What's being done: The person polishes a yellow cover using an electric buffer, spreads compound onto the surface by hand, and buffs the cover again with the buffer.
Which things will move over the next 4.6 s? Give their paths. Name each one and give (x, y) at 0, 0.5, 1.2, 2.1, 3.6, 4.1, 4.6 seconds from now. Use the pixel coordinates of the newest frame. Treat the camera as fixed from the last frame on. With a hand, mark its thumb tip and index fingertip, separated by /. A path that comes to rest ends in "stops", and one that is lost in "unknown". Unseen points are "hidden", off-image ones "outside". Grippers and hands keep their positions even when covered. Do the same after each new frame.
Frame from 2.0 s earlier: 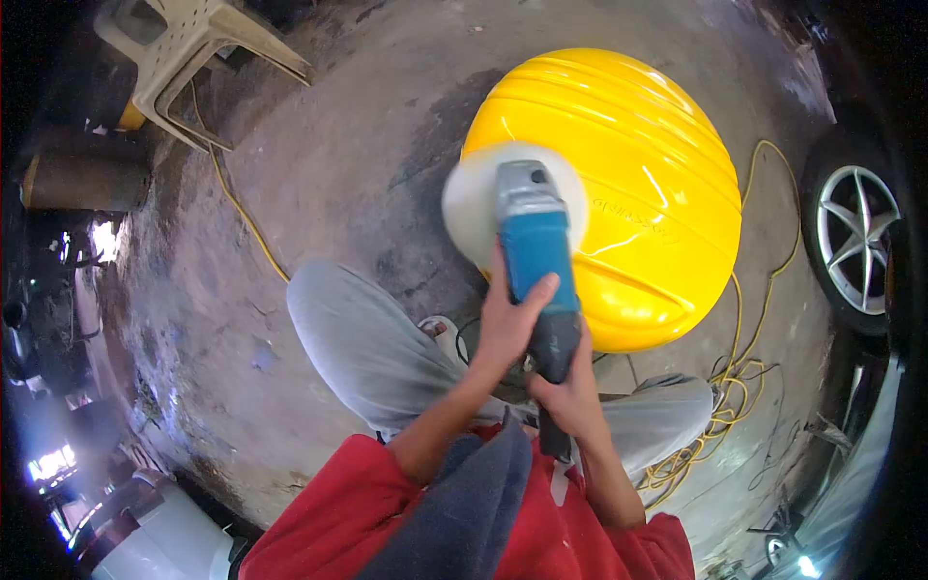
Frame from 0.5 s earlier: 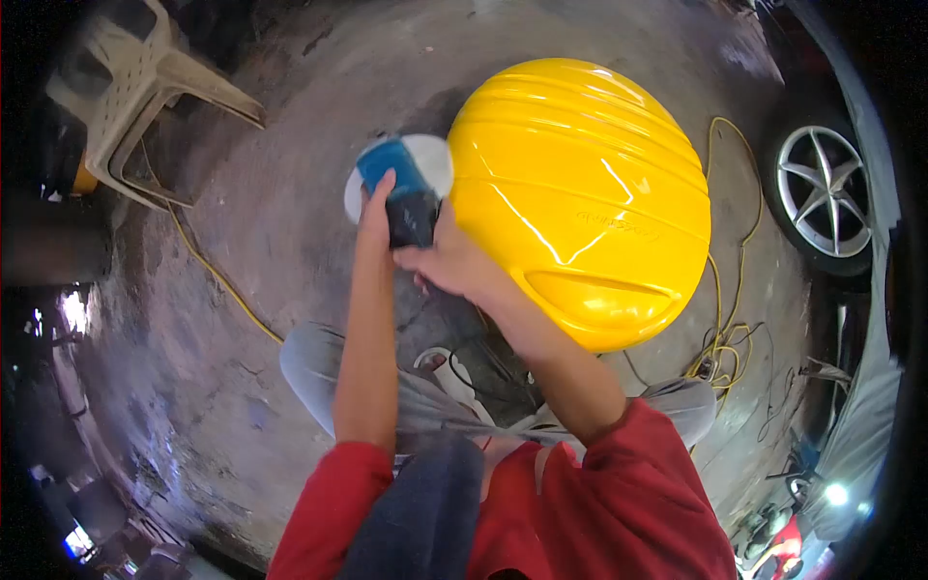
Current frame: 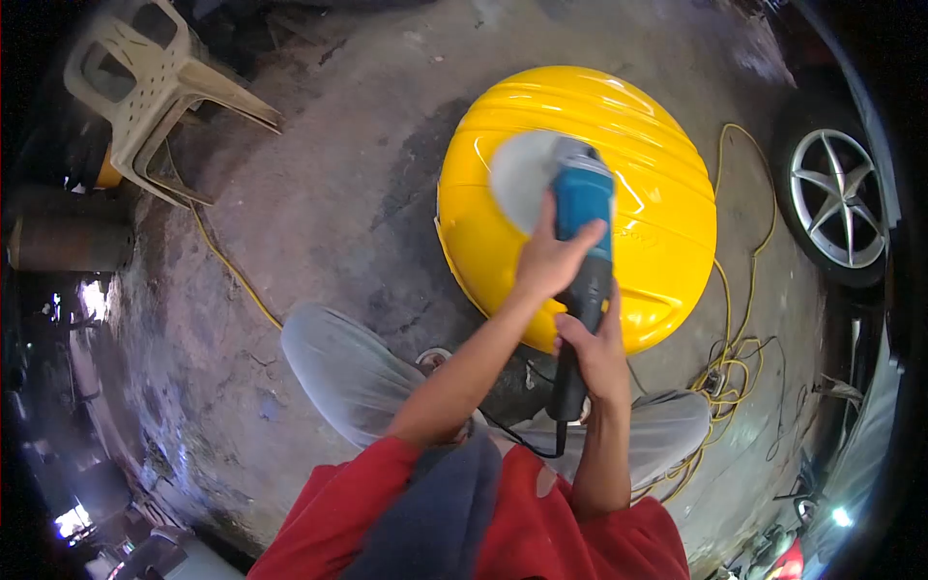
blue electric buffer with white pad: (583, 206) (444, 189) (507, 281) (410, 263) (498, 292) (550, 292) (495, 278)
left hand: (595, 224)/(541, 192) (452, 204)/(427, 187) (505, 305)/(473, 274) (416, 294)/(390, 271) (514, 255)/(507, 240) (577, 257)/(566, 233) (509, 226)/(506, 219)
right hand: (558, 317)/(602, 273) (449, 299)/(498, 240) (506, 400)/(549, 336) (439, 383)/(467, 310) (462, 372)/(505, 335) (495, 354)/(537, 331) (453, 351)/(500, 320)

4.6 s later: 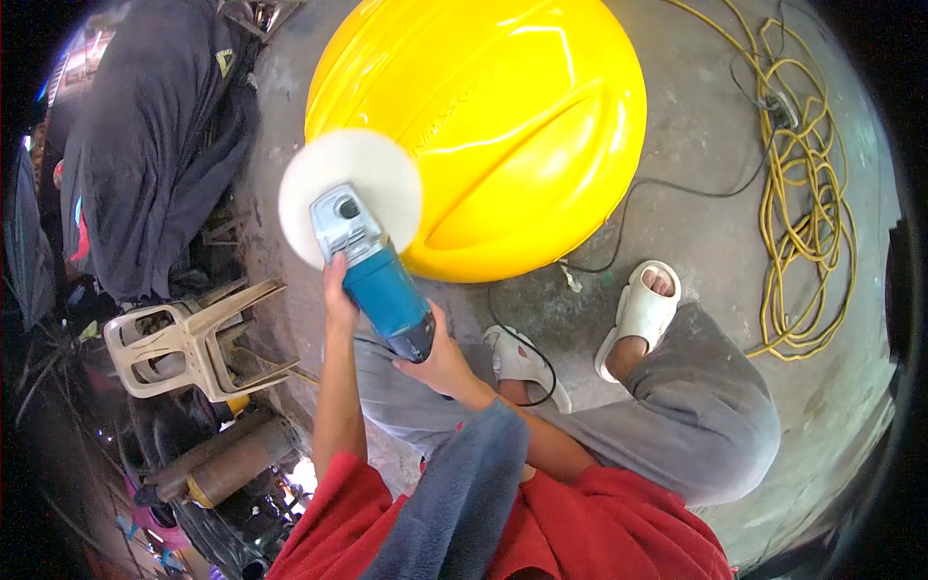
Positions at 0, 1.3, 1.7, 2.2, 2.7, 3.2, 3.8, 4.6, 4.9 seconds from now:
blue electric buffer with white pad: (377, 283) (413, 238) (528, 109) (547, 101) (562, 69) (567, 69) (317, 227) (424, 145) (339, 235)
left hand: (332, 251)/(351, 234) (386, 187)/(384, 170) (537, 31)/(503, 50) (568, 24)/(531, 41) outside/(541, 16) outside/(553, 17) (258, 205)/(298, 183) (373, 131)/(429, 142) (300, 224)/(348, 203)
right hand: (397, 362)/(432, 298) (400, 331)/(451, 272) (463, 223)/(520, 187) (468, 199)/(531, 169) (482, 159)/(535, 136) (486, 153)/(539, 132) (394, 343)/(428, 232) (460, 258)/(499, 174) (379, 316)/(418, 243)

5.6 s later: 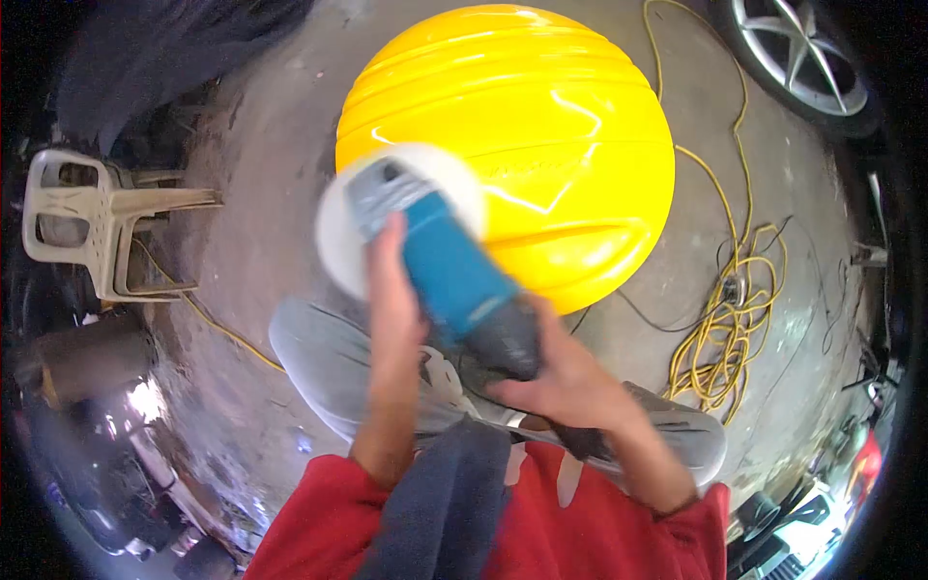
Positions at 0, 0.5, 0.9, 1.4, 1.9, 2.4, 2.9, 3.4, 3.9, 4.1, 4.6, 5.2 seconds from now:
blue electric buffer with white pad: (439, 254) (382, 222) (439, 185) (367, 214) (487, 157) (534, 142) (519, 147) (426, 176) (352, 218) (335, 237) (397, 275) (425, 279)
left hand: (390, 211)/(411, 206) (380, 176)/(371, 162) (455, 139)/(446, 120) (362, 172)/(368, 154) (525, 117)/(517, 101) (586, 109)/(566, 93) (562, 109)/(546, 92) (446, 132)/(447, 114) (346, 179)/(352, 160) (322, 198)/(328, 182) (374, 225)/(381, 221) (395, 221)/(411, 227)
right hand: (500, 387)/(524, 291) (343, 312)/(400, 266) (376, 262)/(441, 231) (335, 290)/(397, 252) (400, 221)/(467, 208) (444, 193)/(506, 191) (428, 204)/(493, 196) (359, 245)/(432, 222) (318, 290)/(380, 253) (316, 312)/(371, 269) (378, 379)/(434, 325) (418, 409)/(488, 340)

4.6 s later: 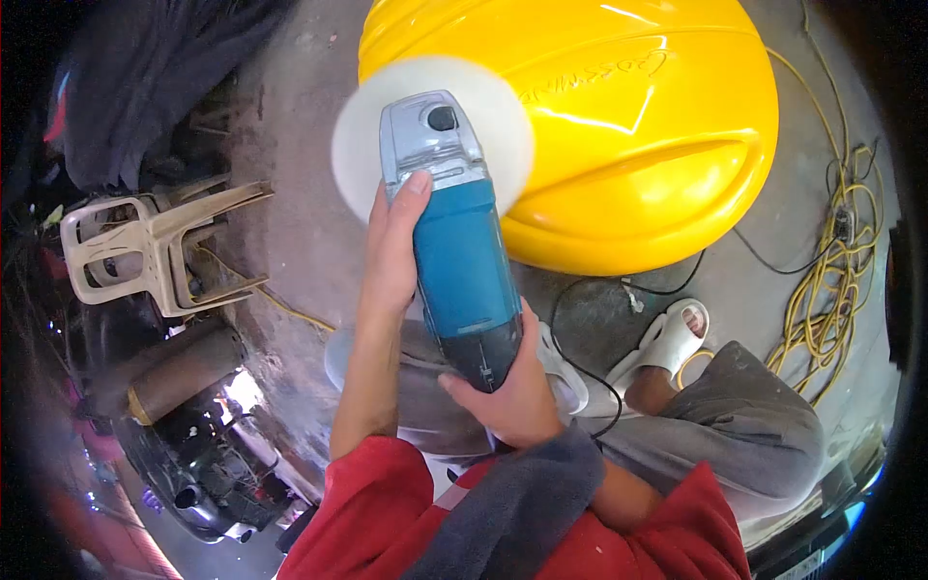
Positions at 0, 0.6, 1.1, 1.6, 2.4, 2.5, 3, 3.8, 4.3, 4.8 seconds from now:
blue electric buffer with white pad: (457, 239) (487, 245) (530, 231) (801, 200) (725, 206) (713, 213) (768, 179) (431, 283) (571, 187) (695, 131)
left hand: (408, 179)/(424, 172) (422, 168)/(458, 172) (442, 147)/(493, 143) (773, 122)/(711, 155) (680, 133)/(644, 154) (667, 137)/(634, 149) (743, 117)/(681, 151) (389, 241)/(403, 227) (627, 138)/(579, 83) (756, 90)/(687, 53)
right hand: (449, 378)/(518, 297) (491, 438)/(590, 322) (582, 443)/(649, 304) (842, 425)/(857, 291) (789, 435)/(796, 298) (784, 439)/(792, 298) (835, 418)/(842, 294) (492, 410)/(530, 313) (487, 301)/(567, 247) (622, 259)/(671, 210)

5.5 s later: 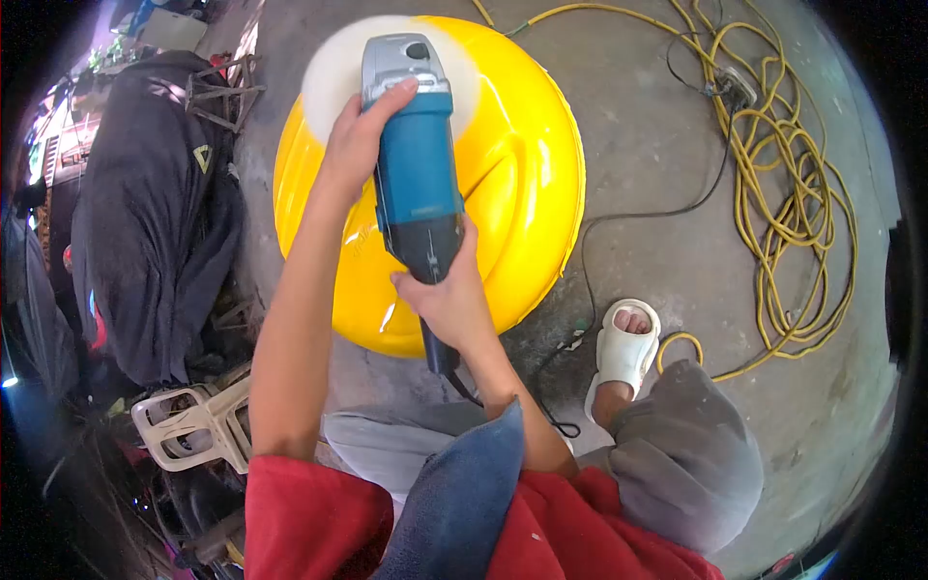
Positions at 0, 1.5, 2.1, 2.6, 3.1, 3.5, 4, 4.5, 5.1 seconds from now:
blue electric buffer with white pad: (416, 154) (334, 196) (400, 159) (415, 167) (440, 142) (426, 88) (254, 204) (282, 356) (341, 436)
left hand: (403, 93)/(389, 103) (315, 153)/(321, 140) (402, 100)/(394, 97) (430, 97)/(416, 92) (477, 81)/(451, 73) (469, 38)/(435, 44) (193, 167)/(227, 150) (235, 375)/(250, 324) (313, 429)/(332, 355)
right hand: (398, 279)/(454, 219) (319, 298)/(382, 244) (350, 275)/(423, 229) (348, 271)/(423, 236) (351, 250)/(432, 216) (345, 207)/(430, 178) (284, 343)/(338, 243) (484, 257)/(484, 185) (697, 466)/(723, 453)

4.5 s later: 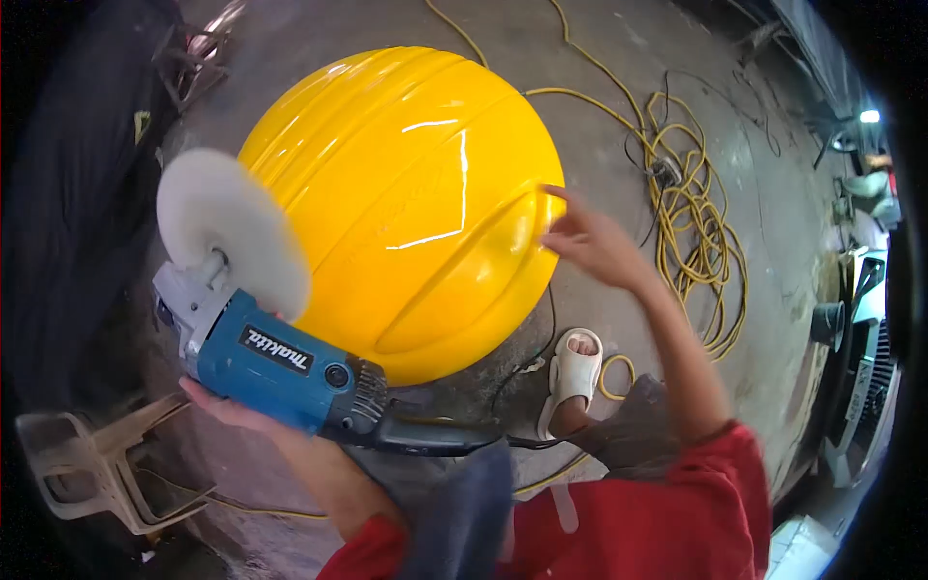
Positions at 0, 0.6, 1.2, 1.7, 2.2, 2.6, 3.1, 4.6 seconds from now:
blue electric buffer with white pad: (261, 360) (498, 410) (531, 402) (585, 422) (421, 499) (301, 540) (346, 496) (338, 527)
small white tub of polishing compound: hidden hidden hidden hidden (670, 376) (647, 328) (641, 328) (653, 321)
left hand: (186, 381)/(215, 310) (507, 389)/(487, 308) (551, 476)/(516, 368) (594, 487)/(571, 386) (373, 558)/(336, 456) outside/(226, 536) (299, 518)/(305, 481) (293, 563)/(284, 525)
right hand: (551, 253)/(553, 199) (649, 460)/(667, 445) (636, 430)/(652, 405) (605, 415)/(619, 388) (675, 400)/(691, 374) (646, 347)/(656, 315) (646, 350)/(647, 316) (477, 364)/(466, 316)

